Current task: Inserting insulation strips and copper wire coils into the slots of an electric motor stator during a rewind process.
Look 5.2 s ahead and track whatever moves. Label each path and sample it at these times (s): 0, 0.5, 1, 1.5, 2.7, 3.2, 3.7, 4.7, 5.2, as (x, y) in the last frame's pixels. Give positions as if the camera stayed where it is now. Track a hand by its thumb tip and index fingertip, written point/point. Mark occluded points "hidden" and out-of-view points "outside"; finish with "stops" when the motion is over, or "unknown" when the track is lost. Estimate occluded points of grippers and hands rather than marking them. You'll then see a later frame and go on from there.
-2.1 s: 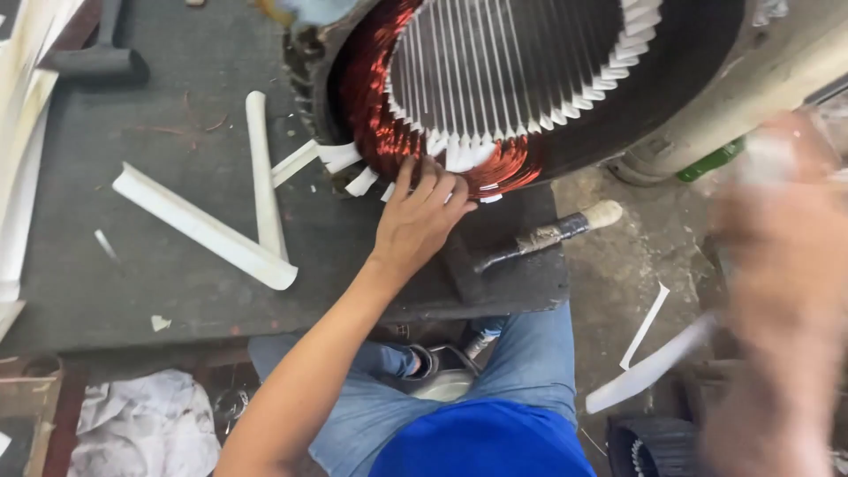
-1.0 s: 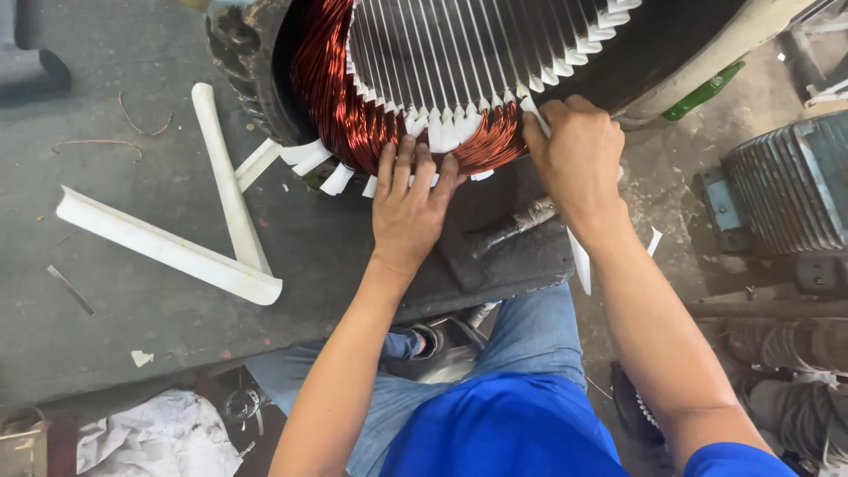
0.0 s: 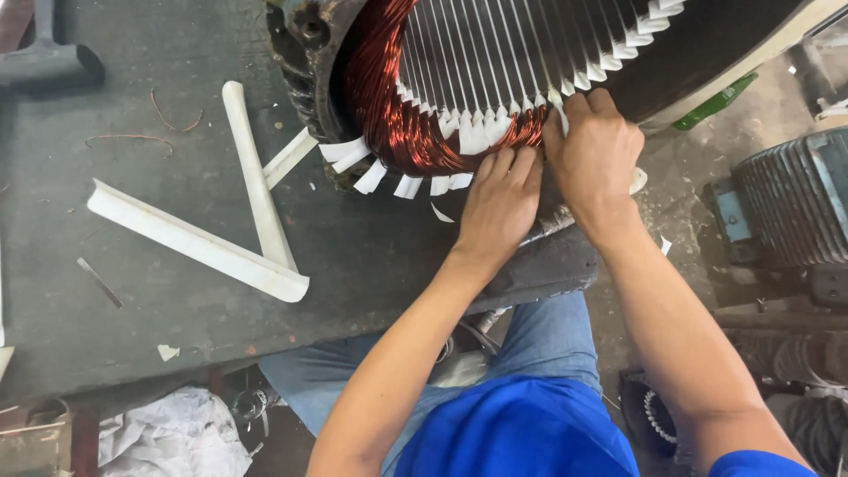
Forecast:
black mallet with taped handle: (550, 223) (550, 223) (550, 223) (550, 223) (550, 223) (550, 223) (578, 279) (610, 263) (516, 230)
white insulation strip: (560, 114) (572, 119) (572, 99) (580, 120) (589, 121) (602, 142) (648, 209) stops
left hand: (534, 175)/(537, 154) (534, 169)/(536, 147) (533, 172)/(535, 151) (526, 174)/(531, 145) (521, 167)/(524, 149) (514, 176)/(509, 156) (493, 174)/(481, 155) (503, 190)/(497, 163) (527, 224)/(535, 168)
right hand: (556, 114)/(571, 116) (556, 109)/(567, 114) (552, 104)/(566, 120) (558, 113)/(573, 113) (563, 118)/(571, 116) (573, 118)/(588, 108) (531, 281)/(536, 254) (596, 211)/(604, 162) (508, 218)/(507, 171)

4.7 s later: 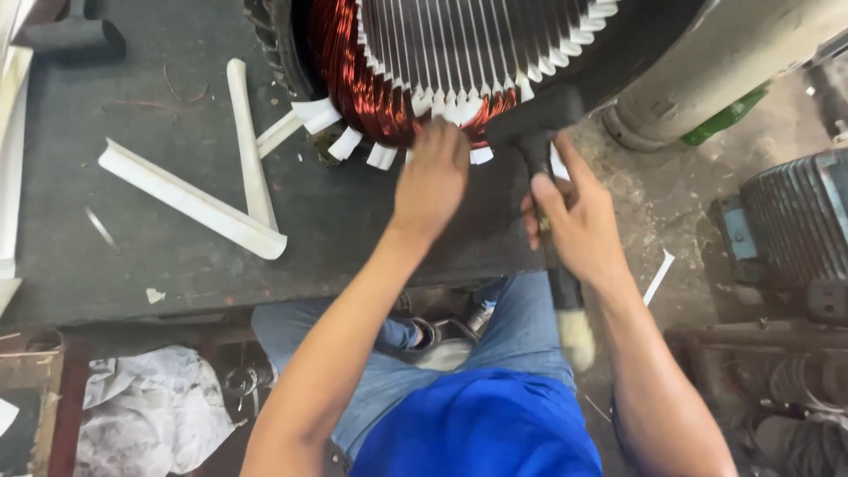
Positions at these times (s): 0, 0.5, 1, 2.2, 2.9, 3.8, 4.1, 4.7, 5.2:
black mallet with taped handle: (556, 238) (475, 207) (505, 209) (527, 180) (532, 236) (516, 218) stops
white insulation strip: (554, 156) (554, 156) (554, 156) (554, 156) (554, 156) (510, 47) (522, 44) (519, 110) (525, 100)
left hand: (473, 175)/(466, 149) (495, 208)/(502, 155) (482, 201)/(498, 153) (481, 171)/(467, 121) (416, 242)/(412, 205) (431, 346)/(430, 350) (444, 362)/(420, 364) (455, 234)/(470, 226) (496, 136)/(505, 95)
right hand: (541, 186)/(552, 143) (466, 193)/(468, 151) (481, 182)/(487, 131) (517, 185)/(527, 137) (479, 240)/(471, 205) (518, 103)/(537, 94) (529, 94)/(539, 102) (525, 117)/(536, 119) (522, 97)/(529, 110)

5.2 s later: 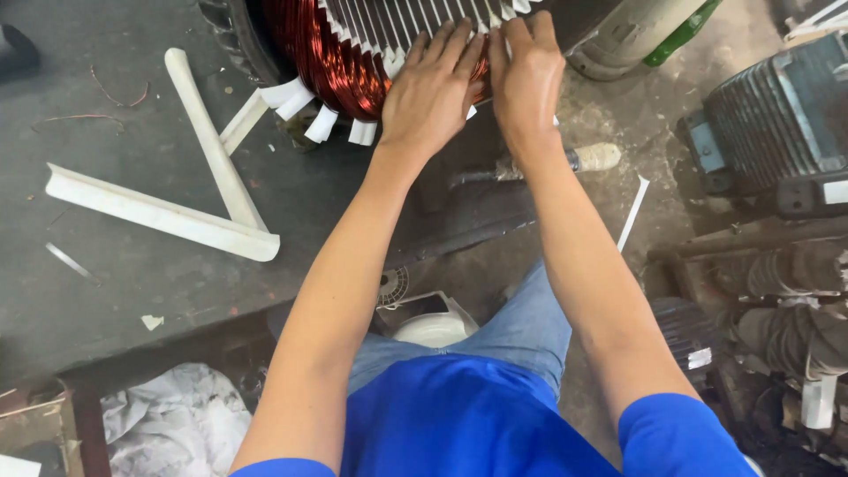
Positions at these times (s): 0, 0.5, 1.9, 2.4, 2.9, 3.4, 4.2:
white insulation strip: (509, 33) (502, 54) (502, 41) (508, 61) stops
left hand: (474, 80)/(478, 32) (472, 78)/(472, 30) (460, 98)/(459, 75) (461, 110)/(454, 84) (427, 96)/(416, 98) (356, 173)/(352, 167) outside
right hand: (498, 32)/(507, 45) (491, 46)/(502, 30) (497, 53)/(512, 42) (516, 53)/(529, 43) (447, 107)/(450, 96) (426, 166)/(418, 141) (159, 360)/(118, 352)

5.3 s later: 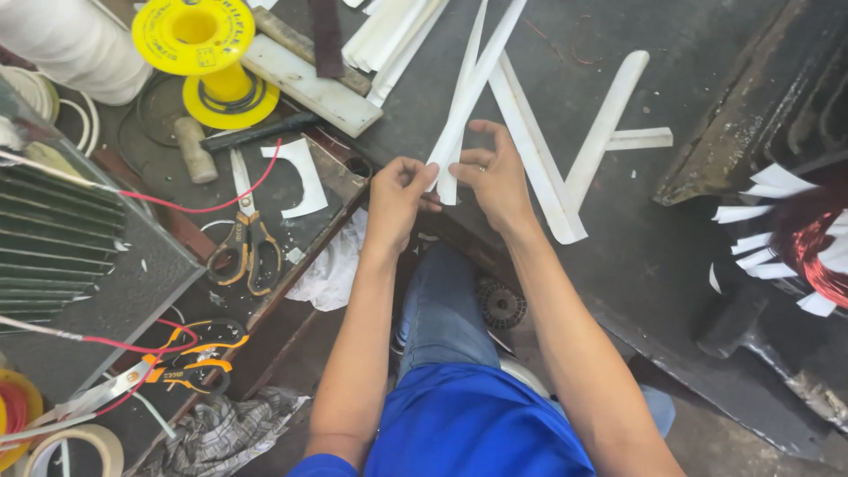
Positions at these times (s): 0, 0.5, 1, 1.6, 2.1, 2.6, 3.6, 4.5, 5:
white insulation strip: (477, 80) (442, 59) (761, 359) outside outside outside outside outside outside
white insulation strip: (461, 99) (487, 95) (553, 191) (557, 140) stops
white insulation strip: (453, 113) (545, 130) stops
left hand: (436, 163)/(432, 173) (402, 150)/(391, 152) (642, 328)/(643, 304) outside outside outside outside outside outside
right hand: (450, 167)/(471, 128) (502, 163)/(497, 142) outside outside outside outside outside outside outside

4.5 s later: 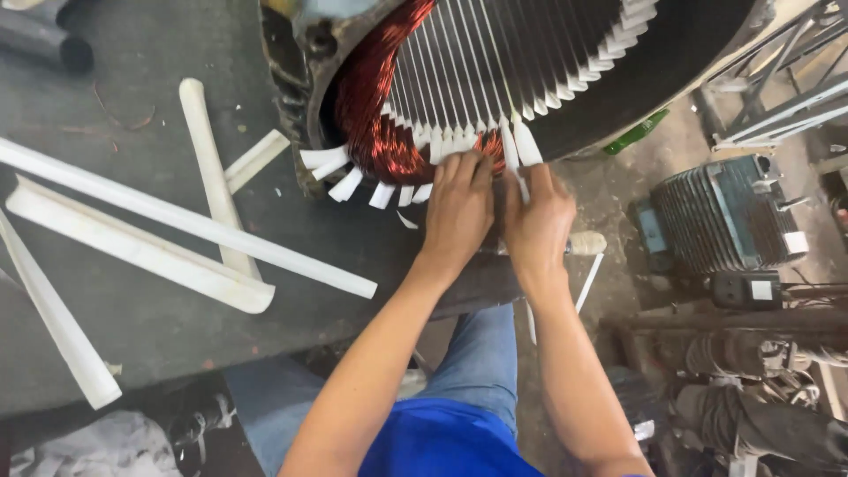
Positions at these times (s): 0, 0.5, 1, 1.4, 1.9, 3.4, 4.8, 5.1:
white insulation strip: (513, 159) (507, 138) (505, 126) (509, 129) (509, 147) stops
white insulation strip: (179, 217) (179, 217) (179, 217) (179, 217) (179, 217) (179, 217) (555, 262) (509, 281)
left hand: (483, 178)/(490, 155) (484, 182)/(491, 159) (486, 181)/(490, 159) (486, 181)/(490, 160) (486, 181)/(490, 160) (467, 217)/(472, 195) (515, 253)/(517, 232) (495, 163)/(501, 174)
right hand: (503, 159)/(518, 163) (501, 150)/(514, 155) (501, 140)/(514, 152) (500, 142)/(514, 148) (516, 148)/(528, 146) (541, 193)/(547, 177) (620, 174)/(626, 161) (496, 183)/(502, 175)

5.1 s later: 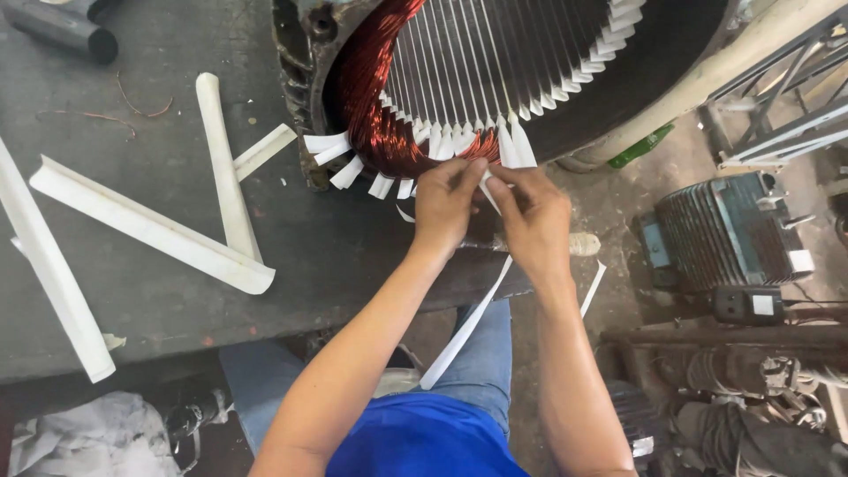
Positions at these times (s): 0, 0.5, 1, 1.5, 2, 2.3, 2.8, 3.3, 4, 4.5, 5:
white insulation strip: (501, 276) (516, 295) (502, 150) (497, 149) (536, 250) (546, 297) (500, 168) (493, 138) (490, 130) (493, 150) (490, 130)
left hand: (488, 158)/(495, 170) (489, 166)/(480, 152) (483, 178)/(481, 149) (471, 180)/(476, 153) (468, 180)/(477, 154) (467, 179)/(478, 154) (470, 178)/(477, 152) (476, 181)/(479, 153) stops
right hand: (488, 176)/(494, 170) (495, 144)/(506, 140) (494, 144)/(504, 141) (486, 143)/(503, 137) (488, 156)/(501, 155) (489, 145)/(498, 146) (489, 151)/(499, 148) (489, 144)/(499, 142) (487, 141)/(499, 140) (488, 147)/(500, 149) (486, 141)/(496, 140)

